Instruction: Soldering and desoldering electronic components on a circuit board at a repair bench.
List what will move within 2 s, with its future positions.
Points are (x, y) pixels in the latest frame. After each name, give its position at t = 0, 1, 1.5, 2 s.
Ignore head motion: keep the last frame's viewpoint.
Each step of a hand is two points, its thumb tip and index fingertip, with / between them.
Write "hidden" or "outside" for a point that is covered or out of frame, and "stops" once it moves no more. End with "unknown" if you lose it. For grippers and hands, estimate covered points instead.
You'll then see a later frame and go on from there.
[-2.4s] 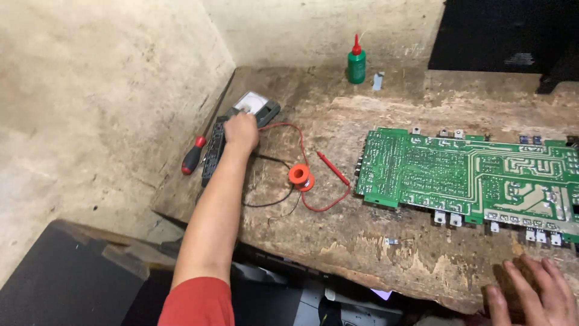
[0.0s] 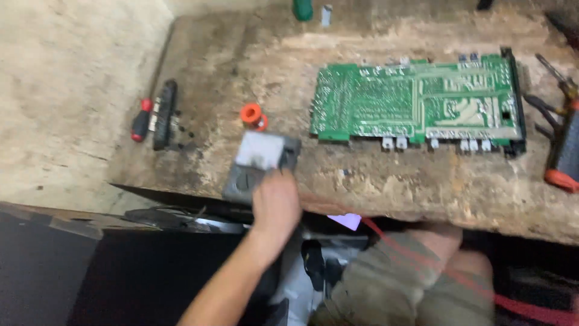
gray analog multimeter: (261, 168) (260, 125) stops
red test probe with lead: hidden outside (146, 320) (322, 172)
black test probe with lead: hidden hidden (442, 166) (389, 174)
left hand: (287, 186)/(286, 181) outside (153, 320)/(158, 308) (332, 162)/(334, 148)
right hand: (532, 277)/(539, 270) (459, 289)/(429, 246) (450, 165)/(413, 147) (361, 164)/(358, 156)

